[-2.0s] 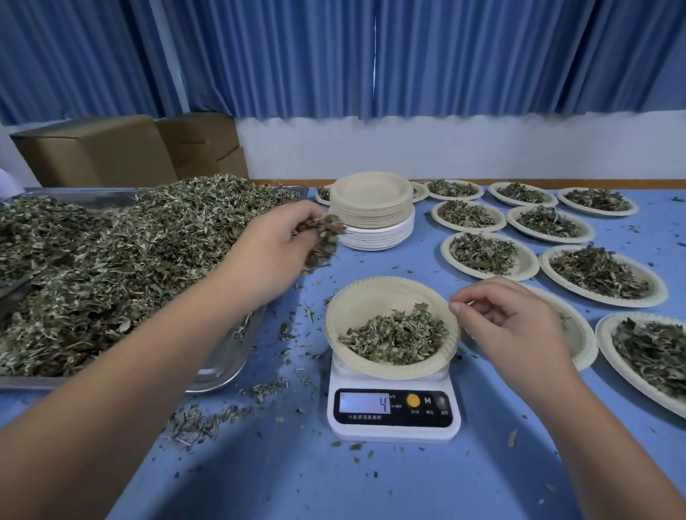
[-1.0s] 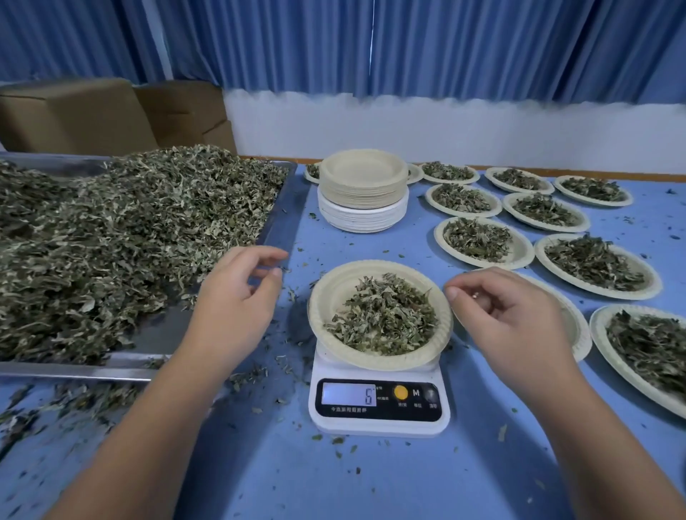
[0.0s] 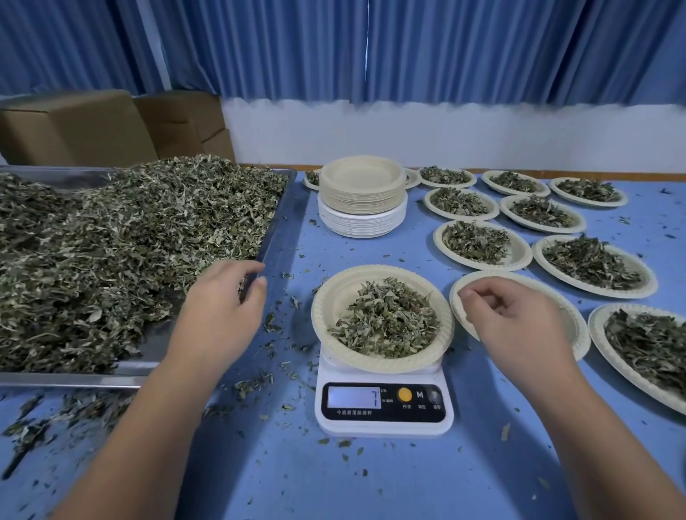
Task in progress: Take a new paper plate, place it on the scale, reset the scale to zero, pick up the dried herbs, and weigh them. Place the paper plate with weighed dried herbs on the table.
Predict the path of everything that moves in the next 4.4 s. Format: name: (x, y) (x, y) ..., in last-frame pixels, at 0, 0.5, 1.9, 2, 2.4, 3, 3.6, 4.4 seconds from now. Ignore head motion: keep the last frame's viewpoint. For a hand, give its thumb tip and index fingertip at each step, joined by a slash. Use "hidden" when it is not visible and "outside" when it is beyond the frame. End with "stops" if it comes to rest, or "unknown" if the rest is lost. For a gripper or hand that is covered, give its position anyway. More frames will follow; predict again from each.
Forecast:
beige paper plate: (383, 317) (382, 317) (650, 219) (654, 226) (640, 229) (622, 223) stops
left hand: (259, 274)/(261, 259) (310, 286)/(312, 278) (491, 185)/(496, 191) (488, 185)/(493, 190) (480, 189)/(486, 191) (440, 191)/(450, 193) (264, 252)/(276, 251) (278, 255)/(287, 257)
right hand: (464, 294)/(460, 306) (450, 305)/(440, 316) outside outside (669, 242)/(672, 243) (624, 216)/(610, 217) (391, 192)/(383, 200) (366, 179)/(362, 191)

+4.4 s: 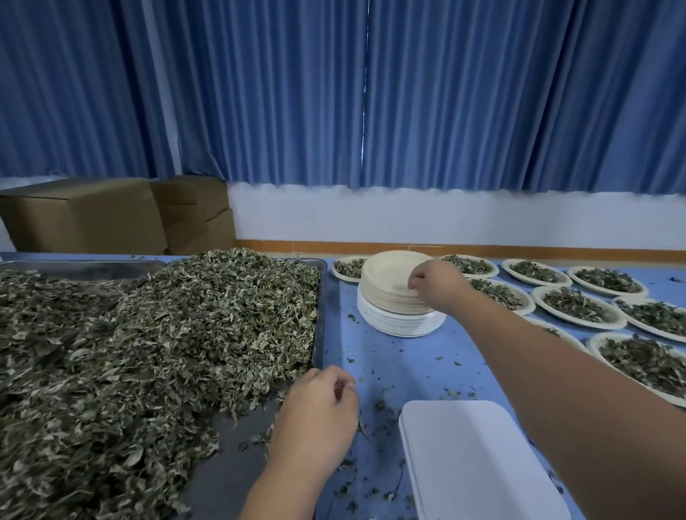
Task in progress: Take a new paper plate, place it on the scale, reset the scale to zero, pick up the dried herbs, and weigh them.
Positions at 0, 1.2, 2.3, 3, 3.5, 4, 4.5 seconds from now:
beige paper plate: (400, 272) (406, 257) (481, 452) stops
left hand: (350, 373)/(356, 373) (353, 376)/(361, 378) (347, 383)/(356, 384) (347, 388)/(356, 388) (350, 387)/(356, 386) (350, 391)/(359, 389) (362, 408)/(369, 409)
right hand: (417, 280)/(411, 290) (432, 271)/(424, 275) (539, 460)/(533, 468) (545, 402)/(552, 424) outside outside (582, 441)/(582, 469)

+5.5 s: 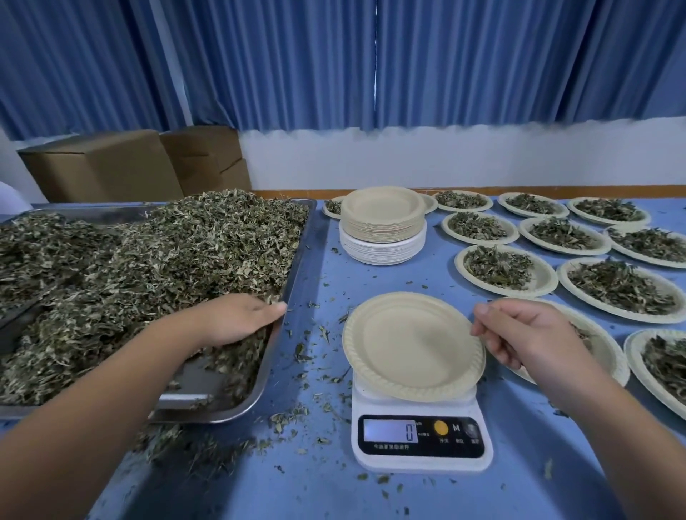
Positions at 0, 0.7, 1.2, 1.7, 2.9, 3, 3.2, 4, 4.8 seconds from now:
handful of dried herbs: (240, 354) (233, 389) (235, 377) (230, 338) (415, 342) stops
left hand: (286, 303)/(271, 316) (262, 381)/(266, 362) (273, 377)/(258, 380) (251, 313)/(250, 328) (389, 277)/(391, 265) (342, 261)/(348, 255) (286, 265)/(289, 258) (284, 300)/(280, 279) (279, 310)/(262, 317)
right hand: (474, 307)/(475, 338) (469, 310)/(470, 341) (471, 308)/(470, 338) (474, 305)/(473, 335) (485, 301)/(488, 333) stops

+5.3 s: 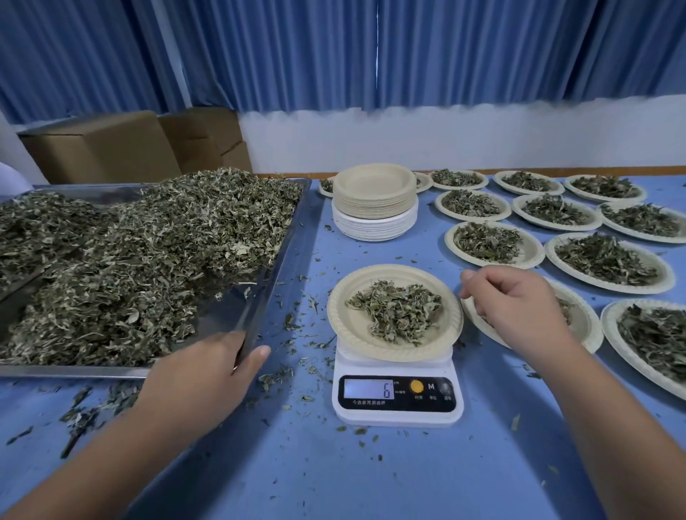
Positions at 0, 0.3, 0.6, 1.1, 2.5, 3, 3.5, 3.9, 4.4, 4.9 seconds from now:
pinch of dried herbs: hidden (233, 349) (221, 341) (226, 308) (271, 265) (368, 295) (368, 295) hidden hidden hidden
left hand: (264, 340)/(235, 363) (255, 341)/(248, 337) (251, 331)/(241, 350) (254, 299)/(237, 310) (279, 251)/(281, 262) (386, 252)/(374, 261) (264, 294)/(274, 294) (244, 325)/(256, 311) (240, 337)/(234, 323) (236, 318)/(241, 318)

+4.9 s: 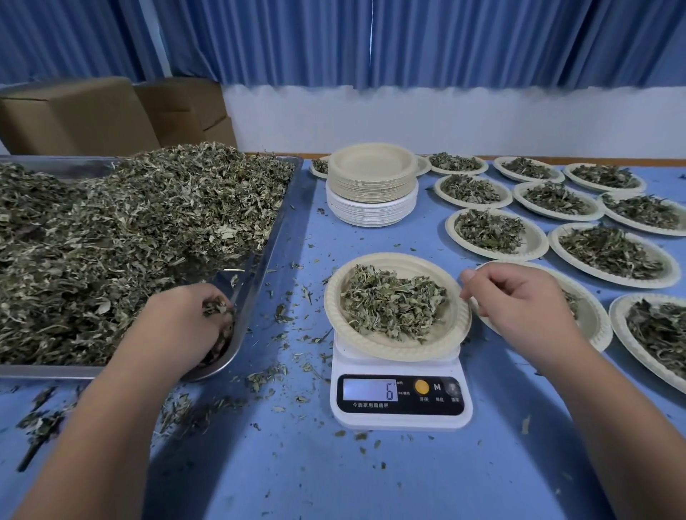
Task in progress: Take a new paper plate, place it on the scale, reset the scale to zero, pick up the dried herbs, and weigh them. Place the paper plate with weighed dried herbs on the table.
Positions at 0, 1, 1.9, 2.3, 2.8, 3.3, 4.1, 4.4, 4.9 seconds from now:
beige paper plate: (397, 306) (397, 306) (397, 306) (397, 306) (397, 306) (397, 306) (402, 295) (448, 268) outside
pinch of dried herbs: (218, 312) (215, 289) (401, 257) (396, 280) hidden hidden hidden hidden hidden
left hand: (222, 310)/(227, 309) (215, 275)/(229, 271) (405, 247)/(422, 243) (327, 255)/(340, 246) (291, 270)/(297, 263) (295, 274)/(301, 266) (331, 274)/(341, 266) (362, 246)/(376, 232) (575, 251)/(584, 220)
right hand: (463, 272)/(461, 297) (467, 270)/(465, 296) (475, 265)/(477, 297) (471, 268)/(473, 298) (475, 269)/(483, 298) (471, 276)/(469, 297) (467, 283)/(458, 279) (512, 262)/(502, 257) outside

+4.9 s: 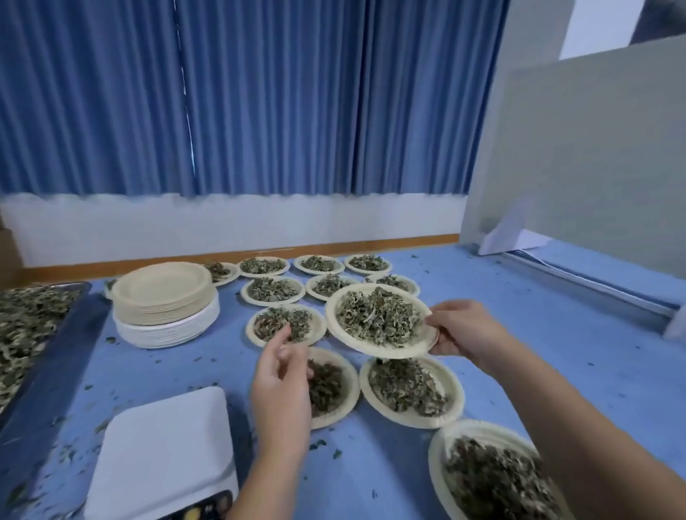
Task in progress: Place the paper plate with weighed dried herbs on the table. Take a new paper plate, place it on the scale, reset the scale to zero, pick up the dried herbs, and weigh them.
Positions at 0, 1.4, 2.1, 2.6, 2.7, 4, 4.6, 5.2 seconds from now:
beige paper plate: (382, 319) (430, 318) (420, 319) stops
beige paper plate: (162, 284) (162, 284) (162, 284) (162, 284) (156, 283) (139, 284) (175, 419) (167, 438)
left hand: (298, 344)/(293, 322) (311, 363)/(323, 349) (67, 424)/(89, 412) (43, 446)/(48, 411) (42, 449)/(44, 414) (39, 454)/(46, 430) (46, 448)/(53, 428) (49, 446)/(54, 429)
right hand: (426, 322)/(423, 321) (461, 333)/(461, 337) (250, 308)/(247, 317) (139, 302)/(141, 298) (145, 300)/(138, 315) (127, 311)/(125, 311) (170, 469)/(161, 467) (176, 407)/(171, 425)

